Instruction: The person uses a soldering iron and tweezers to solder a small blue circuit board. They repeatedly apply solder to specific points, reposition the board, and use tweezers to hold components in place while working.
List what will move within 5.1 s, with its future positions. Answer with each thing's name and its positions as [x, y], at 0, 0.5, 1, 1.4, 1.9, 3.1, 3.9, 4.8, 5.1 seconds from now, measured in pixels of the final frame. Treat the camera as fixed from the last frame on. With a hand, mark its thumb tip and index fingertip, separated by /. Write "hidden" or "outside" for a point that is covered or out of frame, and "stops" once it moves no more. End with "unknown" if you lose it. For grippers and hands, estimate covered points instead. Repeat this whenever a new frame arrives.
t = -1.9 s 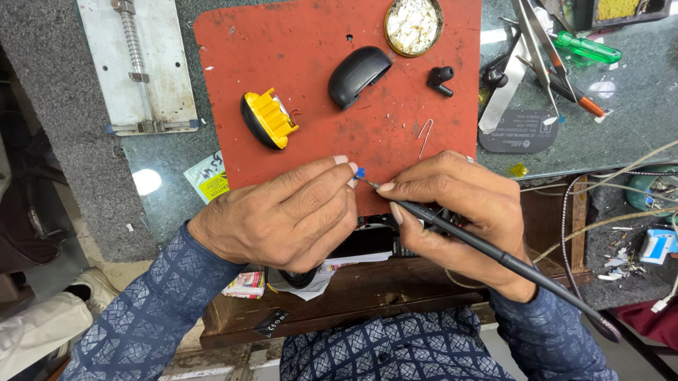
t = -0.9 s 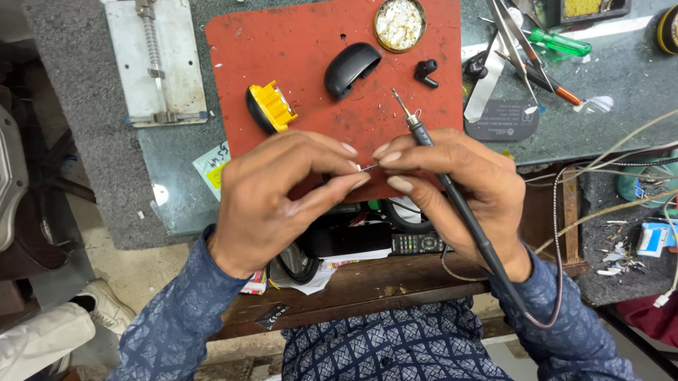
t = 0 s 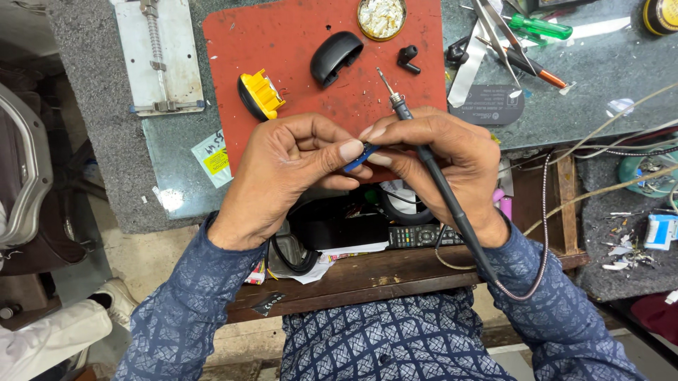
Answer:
small blue circuit board: [360, 158] [364, 155] [362, 152] [359, 149] [354, 146] [347, 130] [350, 135] stops
black soldering iron: [445, 190] [448, 184] [445, 183] [437, 186] [427, 191] hidden hidden hidden hidden
long steel tweezers: [496, 38] [496, 38] [496, 38] [496, 38] [496, 38] [496, 38] [513, 7] [461, 163] [451, 166]
left hand: [349, 146]/[355, 147] [353, 142]/[361, 146] [349, 138]/[362, 144] [340, 136]/[358, 139] [352, 159]/[355, 140] [341, 141]/[340, 123] [344, 146]/[343, 129] stops
right hand: [379, 153]/[380, 135] [386, 149]/[387, 134] [388, 150]/[389, 135] [381, 148]/[382, 131] [371, 146]/[377, 129] outside [554, 36]/outside [412, 153]/[433, 147] [407, 152]/[424, 143]

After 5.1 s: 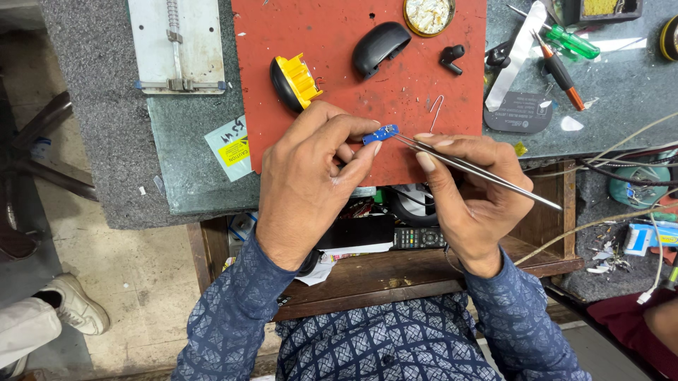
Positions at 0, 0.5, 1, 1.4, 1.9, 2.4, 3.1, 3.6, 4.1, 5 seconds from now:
long steel tweezers: [480, 171] [473, 173] [476, 172] [474, 172] [479, 166] [478, 165] [503, 173] [487, 182] [471, 195] [465, 106]
left hand: [374, 147]/[370, 130] [375, 146]/[371, 131] [376, 147]/[370, 130] [377, 149]/[371, 131] [383, 151]/[371, 115] [378, 145]/[370, 129] [383, 165]/[373, 129] [324, 122]/[332, 96] [342, 132]/[351, 114] [336, 133]/[344, 104]
right hand: [429, 153]/[449, 146] [424, 154]/[442, 147] [426, 154]/[445, 147] [423, 152]/[441, 150] [431, 152]/[451, 150] [426, 153]/[448, 148] [474, 138]/[488, 138] [464, 148]/[471, 145] [455, 170]/[449, 160] [414, 112]/[422, 94]

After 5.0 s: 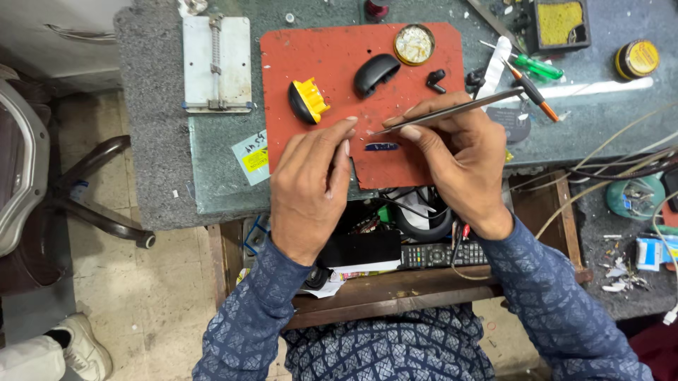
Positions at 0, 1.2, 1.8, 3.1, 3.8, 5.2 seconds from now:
long steel tweezers: [447, 111] [445, 113] [462, 132] [464, 134] [498, 129] [477, 161]
left hand: [343, 148]/[348, 122] [365, 153]/[357, 142] [362, 154]/[356, 143] [370, 162]/[359, 154] [379, 160]/[380, 136] [385, 160]/[376, 137]
right hand: [410, 130]/[415, 115] [406, 134]/[414, 115] [417, 144]/[425, 128] [420, 149]/[426, 136] [455, 126]/[469, 128] [434, 154]/[445, 149]

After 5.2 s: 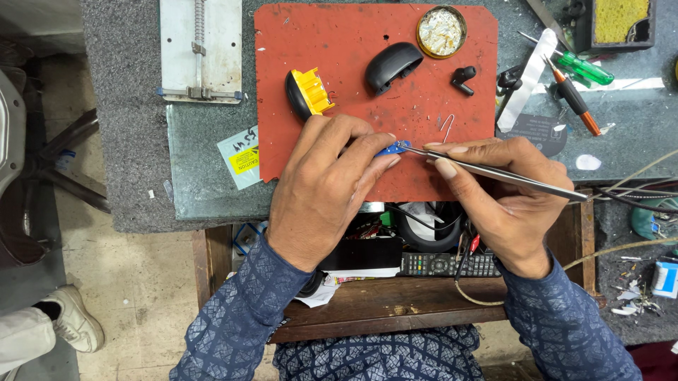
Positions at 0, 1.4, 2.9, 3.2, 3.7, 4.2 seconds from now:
small blue circuit board: [392, 149] [413, 134] [417, 132] stops
long steel tweezers: [498, 174] [545, 165] [510, 188] stops
left hand: [393, 165]/[386, 138] [406, 146]/[410, 116] [403, 139]/[435, 122] [403, 138]/[434, 121] [405, 140]/[434, 123] [407, 142]/[435, 125]
right hand: [449, 161]/[462, 156] [502, 146]/[531, 141] [463, 171]/[482, 165] stops

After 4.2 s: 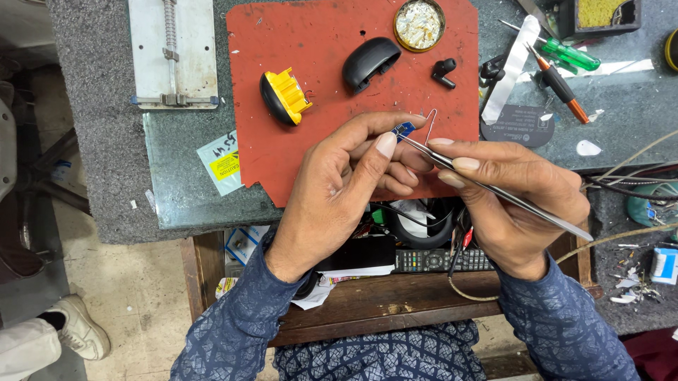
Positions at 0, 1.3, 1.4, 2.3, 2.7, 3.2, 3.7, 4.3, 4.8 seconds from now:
small blue circuit board: [403, 130] [399, 137] [398, 137] [387, 149] [392, 162] [395, 206] [403, 221] [412, 235] [417, 235]
long steel tweezers: [496, 188] [492, 199] [493, 199] [525, 217] [547, 104] [452, 125] stops
left hand: [390, 140]/[420, 120] [384, 140]/[414, 131] [381, 140]/[412, 131] [372, 142]/[404, 145] [389, 171]/[374, 164] [393, 220]/[374, 205] [408, 222]/[375, 206] [427, 246]/[385, 223] [436, 239]/[394, 228]
right hand: [451, 170]/[465, 160] [446, 176]/[464, 166] [445, 178]/[463, 166] [476, 196]/[509, 173] [501, 125]/[512, 128] [451, 188]/[464, 163] [420, 221]/[437, 205] [427, 231]/[444, 221] [434, 235]/[446, 220]

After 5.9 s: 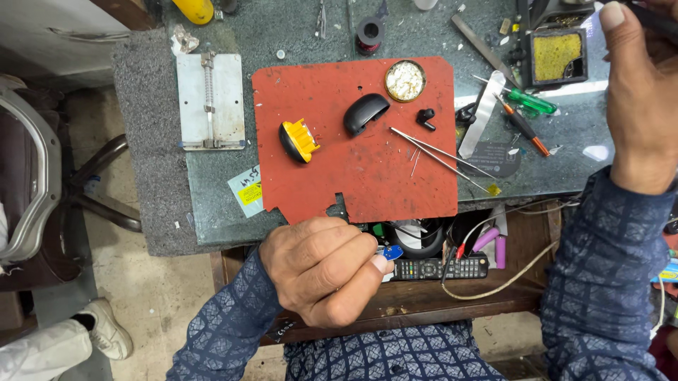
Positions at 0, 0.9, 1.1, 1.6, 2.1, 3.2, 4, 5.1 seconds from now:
small blue circuit board: [390, 253] [373, 232] [375, 230] [374, 210] [375, 201] [374, 195] [374, 193] [374, 202]
black soldering iron: [651, 19] [490, 153] [478, 160] [509, 135] [491, 140] [490, 141] [485, 148] [486, 174]
left hand: [381, 241]/[370, 261] [362, 244]/[359, 243] [367, 251]/[365, 244] [359, 230]/[363, 218] [365, 214]/[367, 205] [364, 209]/[365, 197] [367, 202]/[365, 196] [364, 218]/[364, 209]
right hand: [621, 40]/[621, 22] [458, 205]/[455, 196] [451, 205]/[450, 194] [450, 111]/[458, 103] [433, 109]/[443, 105] [443, 106]/[455, 103] [438, 105]/[453, 105] [433, 202]/[436, 191]

